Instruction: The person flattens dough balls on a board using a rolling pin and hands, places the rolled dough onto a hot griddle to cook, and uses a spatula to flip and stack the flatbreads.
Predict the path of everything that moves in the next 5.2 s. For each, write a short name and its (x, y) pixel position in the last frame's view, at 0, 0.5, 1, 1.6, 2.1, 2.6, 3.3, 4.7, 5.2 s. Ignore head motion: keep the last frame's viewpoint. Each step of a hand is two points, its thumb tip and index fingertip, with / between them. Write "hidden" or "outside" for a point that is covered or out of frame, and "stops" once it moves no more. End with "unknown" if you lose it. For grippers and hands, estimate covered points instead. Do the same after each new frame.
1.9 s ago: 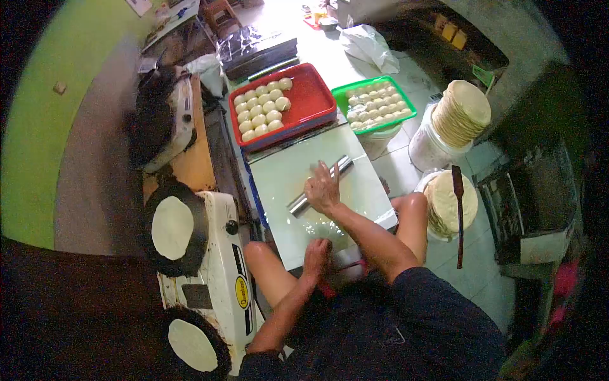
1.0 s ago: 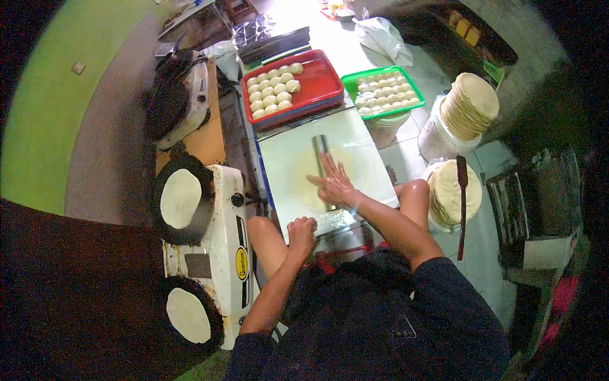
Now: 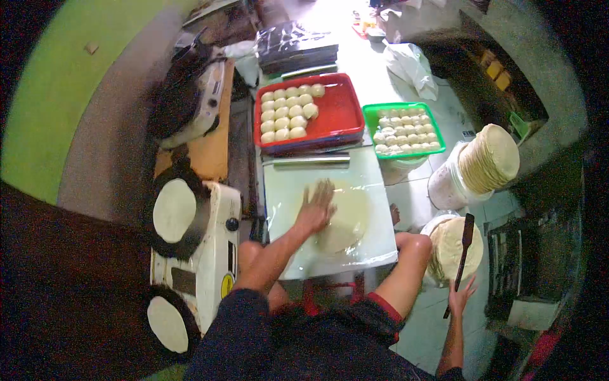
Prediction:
long dark spatula: (462, 264) (335, 219) (205, 323) (170, 329) (206, 298) (195, 295) (169, 324) (461, 267) (460, 264)
round pale flatbread: (167, 325) (167, 325) (167, 325) (160, 332) (173, 320) (168, 320) (153, 334) (455, 248) (456, 246)
left hand: (335, 208)/(331, 185) (282, 262)/(264, 241) (240, 327)/(233, 318) (236, 344)/(231, 332) (168, 317)/(150, 314) (179, 349)/(165, 314) (130, 351)/(113, 350) (445, 270)/(448, 255) (365, 262)/(365, 244)
right hand: (454, 280)/(475, 275) (366, 271)/(364, 257) (221, 334)/(210, 326) (182, 333)/(178, 328) (223, 312)/(212, 308) (206, 304)/(196, 303) (181, 328)/(174, 323) (467, 296)/(467, 295) (455, 287)/(466, 279)

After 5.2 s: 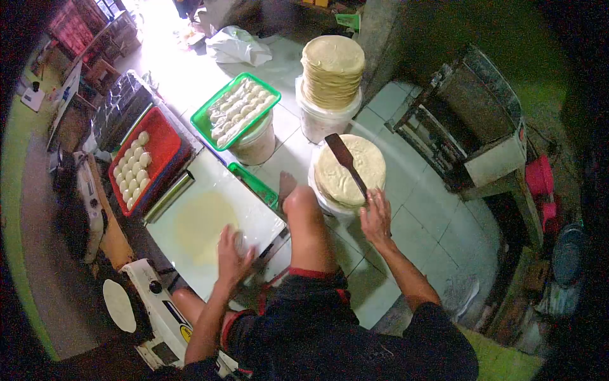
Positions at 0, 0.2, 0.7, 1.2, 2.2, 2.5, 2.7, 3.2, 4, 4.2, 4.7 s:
long dark spatula: (359, 181) (344, 167) stops
clear plastic sheet: (211, 231) (209, 228) (143, 172) (149, 172) (149, 172) (149, 172) (149, 172) (149, 172) (149, 172) (149, 172) (183, 216)
thin round dough sheet: (206, 228) (206, 228) (206, 228) (206, 230) (189, 343) outside outside outside stops
left hand: (251, 249)/(238, 234) (224, 271)/(218, 262) (104, 177)/(94, 170) (180, 226)/(175, 219) (185, 345)/(191, 340) outside outside outside (137, 301)/(132, 300) (125, 226)/(125, 237) (160, 243)/(142, 249)
right hand: (364, 207)/(370, 192) (343, 213)/(344, 199) (196, 198)/(199, 196) (190, 217)/(185, 211) (168, 341)/(164, 341) outside outside outside (157, 307)/(159, 300) (171, 227)/(177, 222) (142, 140)/(146, 140)

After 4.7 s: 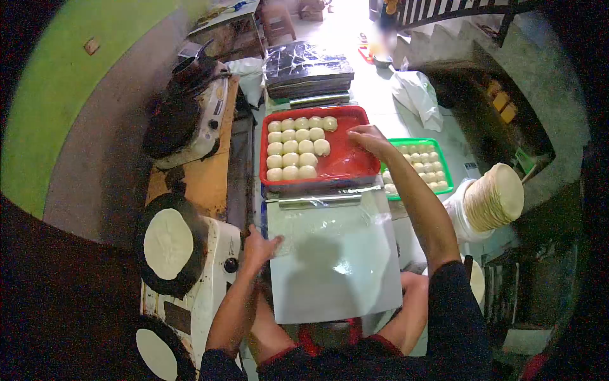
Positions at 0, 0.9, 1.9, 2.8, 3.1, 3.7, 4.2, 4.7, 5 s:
steel rolling pin: (320, 201) (320, 201) (320, 201) (325, 241) (322, 243) (326, 248) (329, 248) (329, 246) (335, 253)
clear plastic sheet: (325, 233) (317, 192) (331, 260) (331, 265) (330, 262) (332, 260) stops
piece of pale dough: (322, 148) (332, 230) (330, 259) stops
left hand: (281, 238)/(251, 224) (284, 201)/(282, 198) (299, 294)/(296, 292) (322, 317)/(325, 314) stops
right hand: (347, 134)/(346, 136) (330, 236)/(325, 226) (376, 274)/(376, 259) (313, 253)/(308, 233) (309, 257)/(304, 239) (321, 265)/(316, 248) (320, 253)/(317, 243) (315, 258)/(309, 231) (321, 274)/(314, 265)

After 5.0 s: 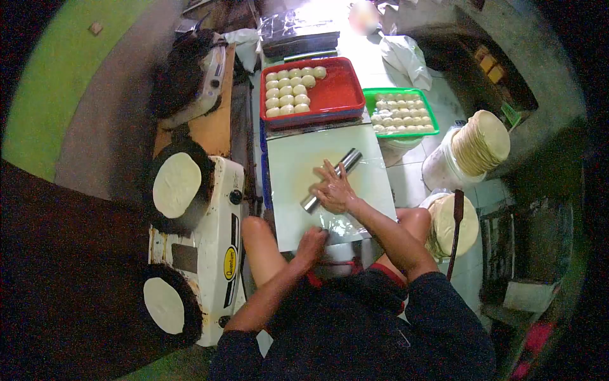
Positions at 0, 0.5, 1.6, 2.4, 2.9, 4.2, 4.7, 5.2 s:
steel rolling pin: (331, 180) (324, 159) (316, 134) stops
long dark spatula: (456, 234) (456, 234) (333, 176) (172, 182) (242, 170) (468, 241) (465, 242) (461, 229)
round pale flatbread: (177, 185) (177, 185) (177, 185) (159, 187) (177, 191) (461, 224) (455, 223) (455, 223)
left hand: (321, 242)/(323, 237) (328, 231)/(327, 224) (338, 200)/(327, 175) (243, 251)/(236, 242) (187, 200)/(186, 193) (441, 218)/(435, 218) (436, 273)/(450, 258) (328, 227)/(331, 217)
right hand: (319, 194)/(312, 187) (319, 166)/(311, 149) (366, 213)/(359, 198) (181, 194)/(178, 187) (268, 171)/(259, 166) (476, 272)/(474, 267) (468, 269)/(467, 269) (440, 245)/(446, 236)

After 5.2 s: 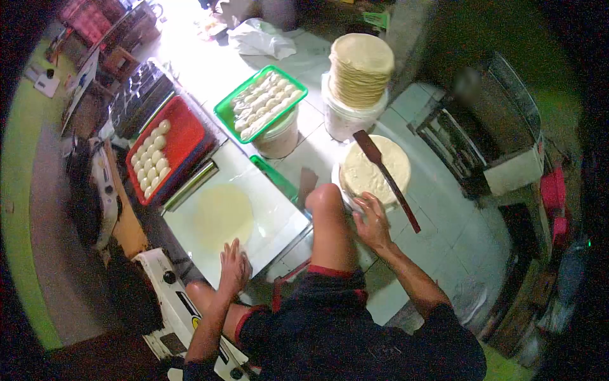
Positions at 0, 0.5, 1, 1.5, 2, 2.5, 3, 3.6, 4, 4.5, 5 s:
clear plastic sheet: (230, 219) (162, 156) (170, 156) (170, 156) (170, 156) (170, 156) (170, 156) (170, 156) (192, 190) (208, 214) (179, 191)
piece of pale dough: (224, 217) (224, 217) (225, 221) (222, 229) (113, 297) (125, 302) (129, 297) stops
piece of pale dough: (156, 182) (156, 182) (156, 182) (156, 182) (156, 182) (156, 182) (156, 182) (156, 182) (156, 182) (157, 178) (197, 231)
left hand: (244, 259)/(239, 250) (124, 159)/(112, 150) (200, 206)/(195, 196) (199, 230)/(211, 232) (101, 305)/(106, 303) (136, 323)/(136, 317) (136, 300)/(127, 304) (122, 242)/(124, 242) (145, 212)/(157, 221) (187, 231)/(161, 219) (159, 211)/(160, 214)
right hand: (356, 213)/(357, 201) (217, 186)/(221, 186) (204, 201)/(202, 196) (215, 221)/(207, 214) (98, 286)/(93, 278) (137, 294)/(136, 295) (138, 303)/(131, 288) (115, 266)/(113, 259) (154, 152)/(161, 147) (161, 179)/(167, 168) (214, 231)/(207, 225)

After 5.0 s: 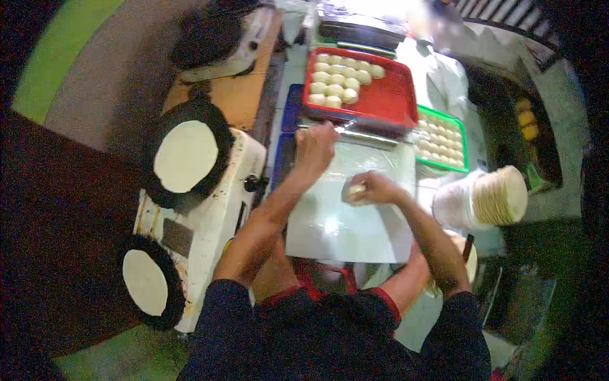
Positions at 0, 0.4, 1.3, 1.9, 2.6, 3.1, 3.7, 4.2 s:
steel rolling pin: (357, 137) (357, 137) (355, 145) (352, 199) (359, 193) (357, 189) (358, 198) (370, 187)
clear plastic sheet: (352, 135) (367, 141) (351, 203) (353, 206) (357, 205) (356, 207) (358, 207) (372, 212)
left hand: (336, 135)/(330, 136) (352, 150)/(346, 146) (333, 254)/(334, 249) (334, 259)/(335, 255) (330, 258)/(334, 254) (332, 256)/(332, 249) (328, 254)/(333, 247) (333, 260)/(337, 255)
right hand: (354, 201)/(351, 189) (326, 195)/(342, 167) (345, 155)/(343, 132) (340, 211)/(337, 190) (342, 194)/(344, 179) (346, 181)/(348, 178) (334, 204)/(329, 190) (360, 192)/(349, 173)

